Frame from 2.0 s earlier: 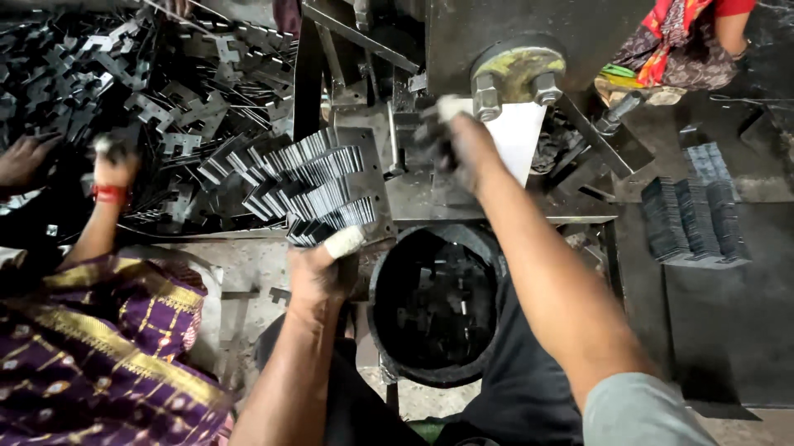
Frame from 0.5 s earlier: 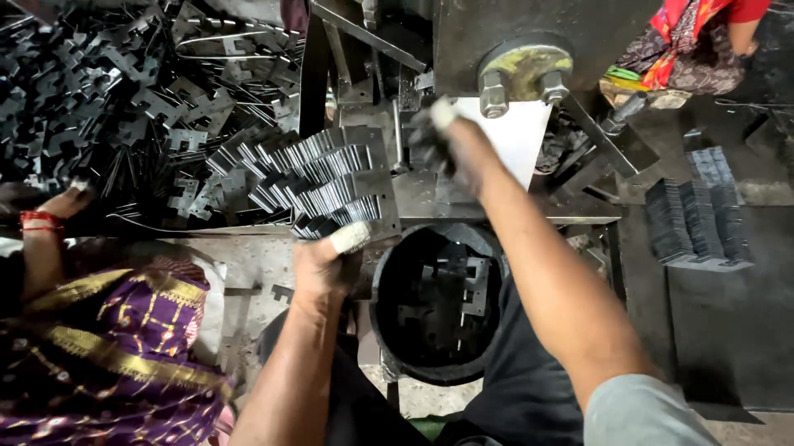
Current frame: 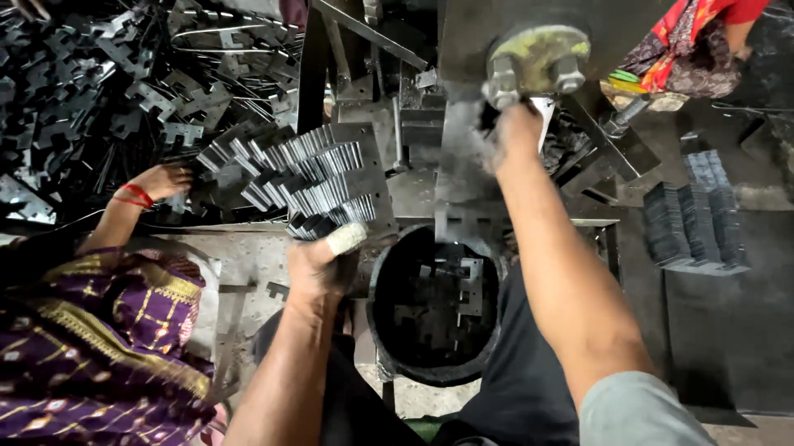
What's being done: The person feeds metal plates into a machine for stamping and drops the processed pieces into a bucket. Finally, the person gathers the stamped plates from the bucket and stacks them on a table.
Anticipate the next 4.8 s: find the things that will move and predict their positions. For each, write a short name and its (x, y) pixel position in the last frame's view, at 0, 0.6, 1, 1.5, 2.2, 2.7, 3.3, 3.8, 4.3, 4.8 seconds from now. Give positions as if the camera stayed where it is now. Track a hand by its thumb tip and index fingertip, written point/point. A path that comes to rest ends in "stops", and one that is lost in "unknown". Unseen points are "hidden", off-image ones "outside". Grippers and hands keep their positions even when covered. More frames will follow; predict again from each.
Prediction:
stack of notched metal plates: (310, 180) (320, 177) (321, 171) (317, 173) (323, 173) (313, 173) (317, 170) (319, 169) stops
left hand: (353, 236)/(328, 189) (365, 228)/(337, 194) (362, 225)/(339, 178) (351, 234)/(331, 210) (357, 229)/(341, 187) (358, 225)/(340, 180) (366, 221)/(336, 169) (365, 222)/(333, 167) (367, 225)/(334, 166) (372, 217)/(351, 171)
right hand: (490, 96)/(490, 88) (460, 126)/(457, 122) (437, 123)/(427, 122) (503, 93)/(496, 89) (497, 91)/(497, 92) (428, 156)/(420, 143) (416, 152)/(403, 144) (498, 94)/(492, 87) (464, 117)/(461, 106) (411, 162)/(401, 149)

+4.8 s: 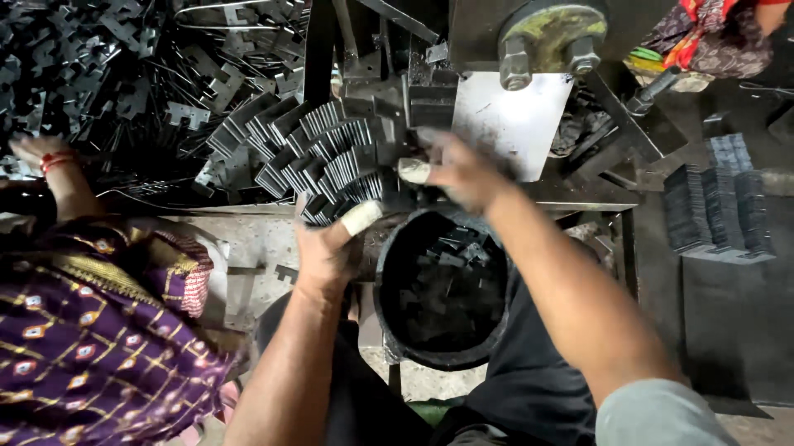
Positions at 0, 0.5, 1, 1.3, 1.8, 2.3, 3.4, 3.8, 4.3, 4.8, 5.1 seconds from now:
left hand: (376, 212)/(353, 163) (371, 210)/(339, 157) (372, 209)/(346, 154) (374, 207)/(341, 150) (366, 212)/(340, 164) (370, 209)/(342, 156) (367, 210)/(331, 158) (370, 210)/(334, 154) (366, 214)/(331, 158) (362, 218)/(330, 160) (378, 203)/(347, 160)
right hand: (417, 151)/(406, 136) (514, 64)/(508, 60) (474, 99)/(470, 87) (497, 73)/(486, 70) (491, 83)/(485, 77) (419, 155)/(403, 135) (520, 64)/(512, 61) (413, 154)/(406, 141) (463, 87)/(449, 91) (497, 73)/(495, 68) (429, 122)/(425, 109)

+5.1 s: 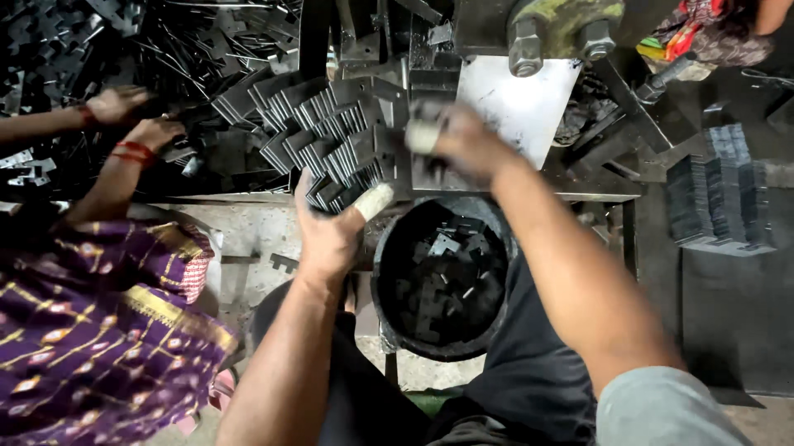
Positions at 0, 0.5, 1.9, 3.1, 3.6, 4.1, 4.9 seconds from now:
left hand: (382, 197)/(350, 152) (370, 207)/(341, 164) (374, 206)/(341, 171) (368, 199)/(343, 165) (362, 196)/(329, 162) (356, 209)/(329, 171) (359, 210)/(338, 168)
right hand: (434, 113)/(429, 100) (514, 57)/(513, 52) (514, 62)/(513, 57) (419, 146)/(407, 133) (471, 69)/(461, 70) (504, 65)/(501, 58) (515, 57)/(516, 50)

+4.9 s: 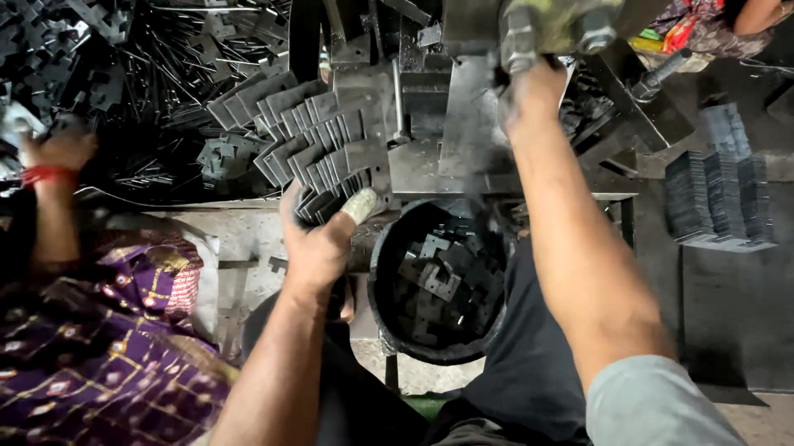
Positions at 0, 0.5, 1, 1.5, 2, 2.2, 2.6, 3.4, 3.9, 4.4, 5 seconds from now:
left hand: (352, 207)/(330, 166) (358, 202)/(331, 167) (362, 201)/(329, 166) (356, 201)/(331, 173) (358, 205)/(334, 173) (360, 206)/(344, 179) (354, 198)/(331, 169) (352, 192)/(335, 167) (354, 191)/(334, 167) (349, 189)/(341, 170) (354, 180)/(352, 172)
right hand: (505, 51)/(506, 44) (436, 116)/(433, 97) (435, 102)/(419, 103) (508, 53)/(494, 55) (435, 119)/(434, 100) (486, 63)/(488, 64) (402, 143)/(395, 127) (420, 138)/(415, 112) (449, 82)/(436, 79) (494, 58)/(491, 57) (471, 83)/(468, 70)

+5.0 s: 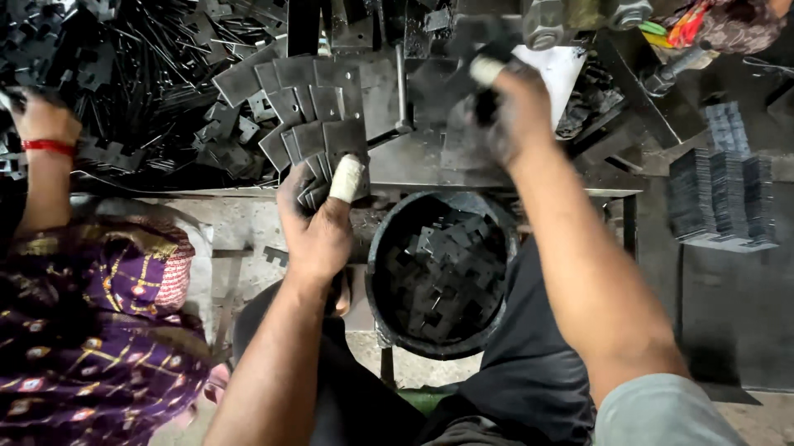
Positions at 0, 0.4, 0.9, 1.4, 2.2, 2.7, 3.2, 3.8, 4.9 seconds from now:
stack of notched metal plates: (304, 114) (310, 104) (304, 103) (315, 105) (320, 101) hidden hidden hidden hidden
stack of notched metal plates: (722, 198) (722, 198) (722, 198) (722, 198) (722, 198) (722, 198) (722, 198) (722, 198) (724, 177)
left hand: (354, 170)/(352, 161) (359, 159)/(354, 157) (342, 159)/(353, 158) (361, 160)/(357, 149) (369, 154)/(377, 148) (384, 150)/(377, 116) (407, 179)/(390, 128) (416, 211)/(430, 166) (430, 259)/(431, 220)
right hand: (476, 70)/(473, 57) (445, 73)/(432, 69) (517, 33)/(506, 34) (440, 99)/(433, 91) (472, 75)/(468, 64) (417, 113)/(408, 99) (532, 18)/(520, 23) (646, 187)/(659, 178) (673, 191)/(745, 201)

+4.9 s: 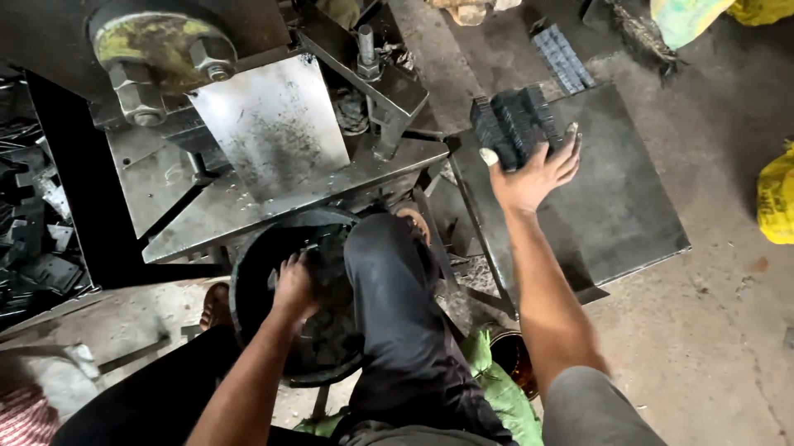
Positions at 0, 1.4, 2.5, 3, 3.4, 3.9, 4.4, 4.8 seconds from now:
stack of notched metal plates: (515, 124) (494, 113) outside outside outside outside outside outside
notched metal plate: hidden hidden hidden hidden hidden (89, 205) (161, 178) hidden
left hand: (322, 288)/(308, 252) (308, 333)/(308, 291) outside outside outside outside outside (15, 318)/outside
right hand: (485, 149)/(542, 137) (510, 142)/(554, 122) outside (114, 199)/(107, 177) (182, 80)/(184, 78) (107, 209)/(100, 193) (154, 144)/(162, 140) (262, 291)/(266, 282)

